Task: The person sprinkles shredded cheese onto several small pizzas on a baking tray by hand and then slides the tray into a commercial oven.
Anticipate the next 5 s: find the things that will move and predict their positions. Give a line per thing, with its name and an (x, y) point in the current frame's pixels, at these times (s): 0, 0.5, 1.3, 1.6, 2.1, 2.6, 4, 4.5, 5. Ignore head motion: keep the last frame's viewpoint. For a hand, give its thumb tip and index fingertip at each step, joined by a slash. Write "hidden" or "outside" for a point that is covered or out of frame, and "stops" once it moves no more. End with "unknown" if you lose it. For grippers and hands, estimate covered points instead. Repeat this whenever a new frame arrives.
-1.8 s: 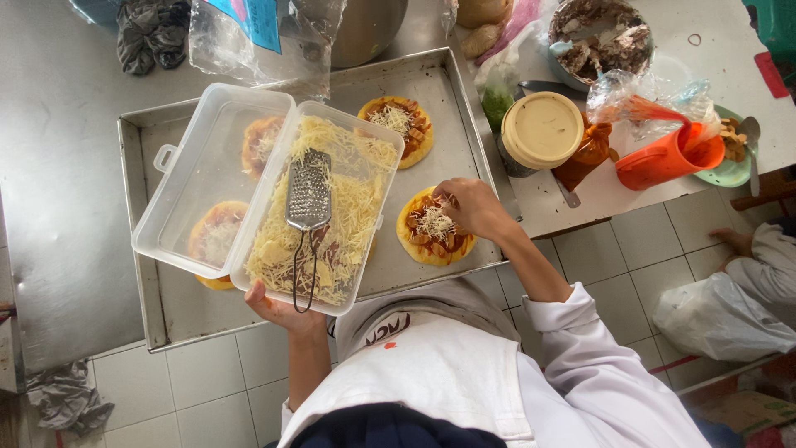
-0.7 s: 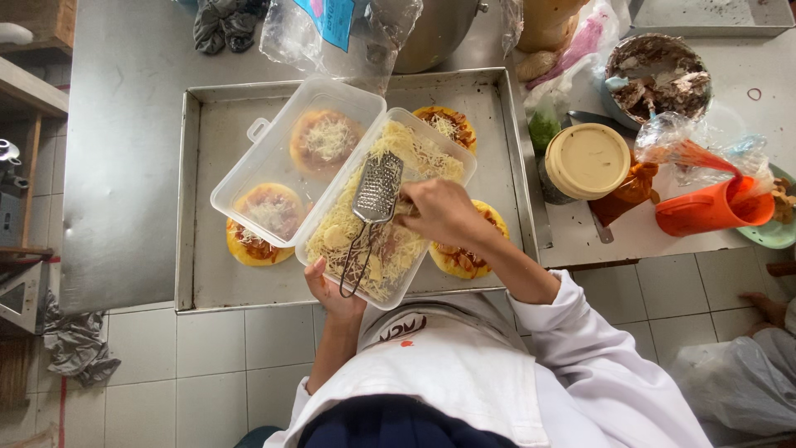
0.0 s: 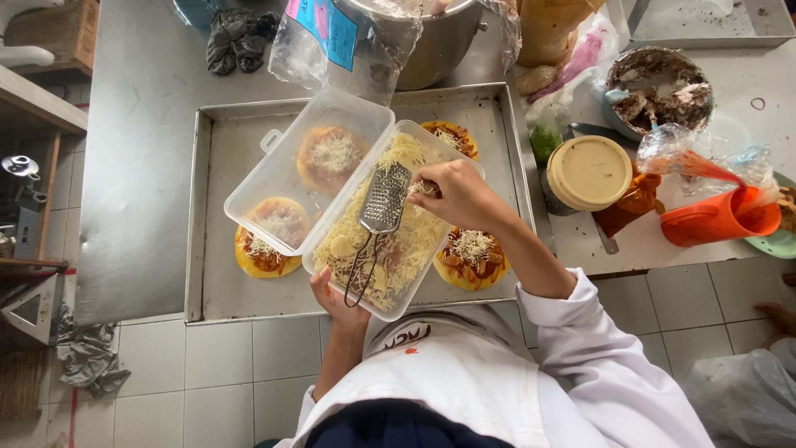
clear plastic cheese container with hinged lid: (388, 219) (344, 203) (345, 203) (346, 202) (341, 203) (340, 209) (399, 265) (423, 287) (442, 343)
small metal hand grater: (383, 207) (338, 196) (342, 195) (343, 194) (337, 197) (336, 202) (426, 228) (437, 266) (458, 330)
pinch of shredded cheese: (423, 189) (481, 210) (477, 246) (472, 245) (474, 238) (469, 243) hidden hidden hidden
left hand: (325, 269)/(327, 218) (288, 270)/(295, 228) (289, 267)/(295, 226) (288, 266)/(296, 225) (283, 271)/(290, 227) (282, 277)/(290, 234) (311, 277)/(332, 223) (335, 306)/(345, 255) (338, 332)/(376, 309)
right hand: (409, 200)/(413, 189) (468, 216)/(471, 211) (480, 257)/(479, 249) (480, 258)/(475, 249) (485, 240)/(478, 233) (488, 235)/(478, 229) (408, 281)/(387, 285) (497, 179)/(504, 144) (477, 185)/(447, 161)

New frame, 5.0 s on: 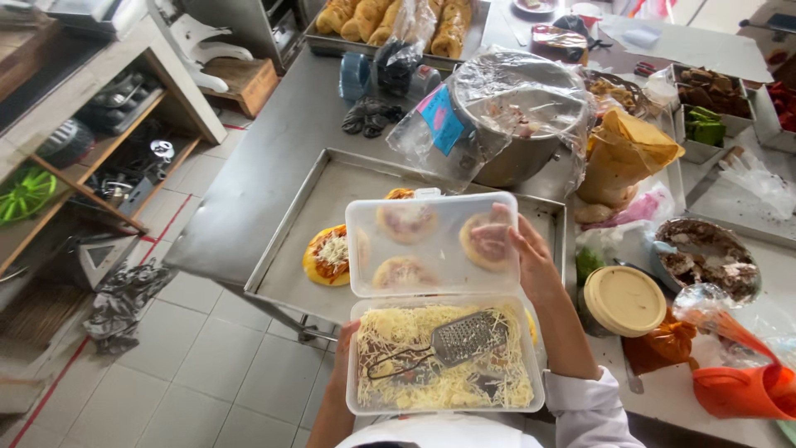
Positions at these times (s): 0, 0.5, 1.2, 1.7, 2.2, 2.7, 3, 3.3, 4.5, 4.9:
clear plastic cheese container with hinged lid: (443, 348) (451, 403) outside (696, 398) outside outside stops
small metal hand grater: (460, 341) (549, 400) outside outside outside outside outside outside hidden hidden
left hand: (358, 317)/(394, 314) (355, 378)/(395, 367) (498, 394)/(573, 404) outside/(697, 404) (746, 357)/(699, 299) (619, 355)/(595, 331) (674, 387)/(665, 373) (687, 387)/(680, 380) (407, 329)/(407, 320) (399, 348)/(402, 341)
right hand: (512, 228)/(494, 210) (582, 398)/(537, 359) outside outside outside outside outside outside/(788, 371) (611, 151)/(613, 147) (644, 117)/(651, 118)

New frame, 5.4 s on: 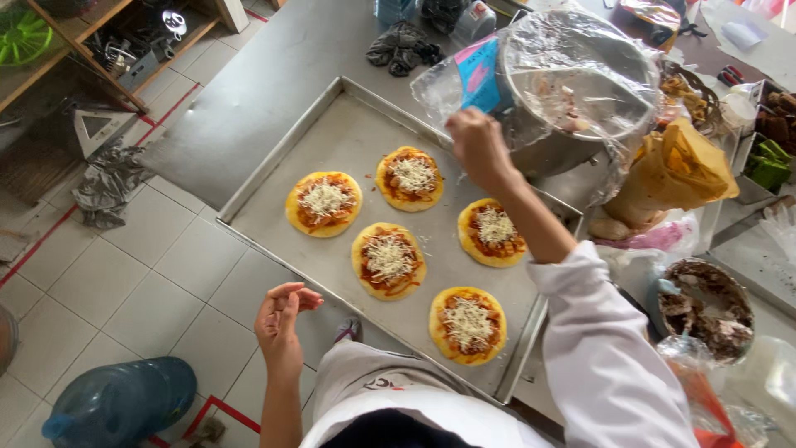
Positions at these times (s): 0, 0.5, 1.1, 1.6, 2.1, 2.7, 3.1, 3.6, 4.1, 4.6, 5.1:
left hand: (292, 296)/(299, 287) (184, 272)/(195, 264) (191, 255)/(199, 247) (190, 260)/(197, 251) (184, 265)/(193, 255) (190, 265)/(197, 255) (190, 265)/(197, 256) (197, 264)/(204, 254) (226, 256)/(235, 247) (262, 254)/(272, 248) (283, 255)/(294, 248)
right hand: (451, 124)/(447, 126) (428, 117)/(430, 118) (408, 144)/(408, 140) (410, 138)/(412, 136) (398, 152)/(401, 154) (305, 154)/(309, 159) (316, 153)/(325, 160) (310, 177)/(313, 176) (381, 238)/(384, 229) (364, 254)/(370, 245) (497, 334)/(497, 318)

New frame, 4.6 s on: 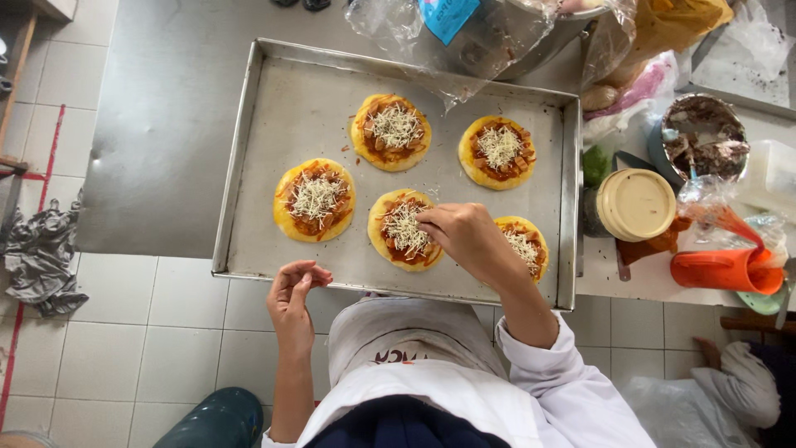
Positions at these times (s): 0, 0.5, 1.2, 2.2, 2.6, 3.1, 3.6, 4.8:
metal baking tray with five small pizzas: (404, 180) (404, 180) (404, 180) (404, 180) (404, 180) (404, 180) (386, 204) (19, 175)
left hand: (305, 276)/(312, 265) (326, 266)/(333, 254) (359, 265)/(365, 254) (342, 264)/(347, 253) (340, 268)/(344, 257) (320, 270)/(298, 268) (325, 297)/(292, 282) outside
right hand: (420, 230)/(419, 218) (569, 241)/(561, 227) (558, 239)/(550, 230) (547, 94)/(547, 89) (531, 110)/(527, 91) (530, 151)/(526, 125) (548, 215)/(552, 214) (212, 136)/(225, 143)

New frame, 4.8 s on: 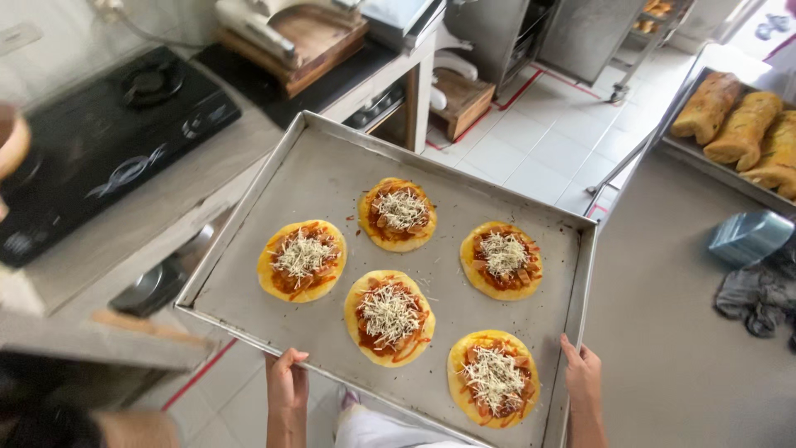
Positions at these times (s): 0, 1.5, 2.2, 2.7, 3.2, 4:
metal baking tray with five small pizzas: (404, 280) (549, 32) (564, 27) (527, 27) (511, 8) (490, 43)
left hand: (301, 356)/(284, 325) (474, 42)/(468, 34) (502, 45)/(495, 42) (474, 37)/(469, 41) (454, 33)/(450, 41) outside
right hand: (566, 337)/(561, 340) (614, 82)/(607, 94) (620, 55)/(616, 60) (577, 50)/(577, 56) (536, 23)/(531, 30) (498, 46)/(499, 55)

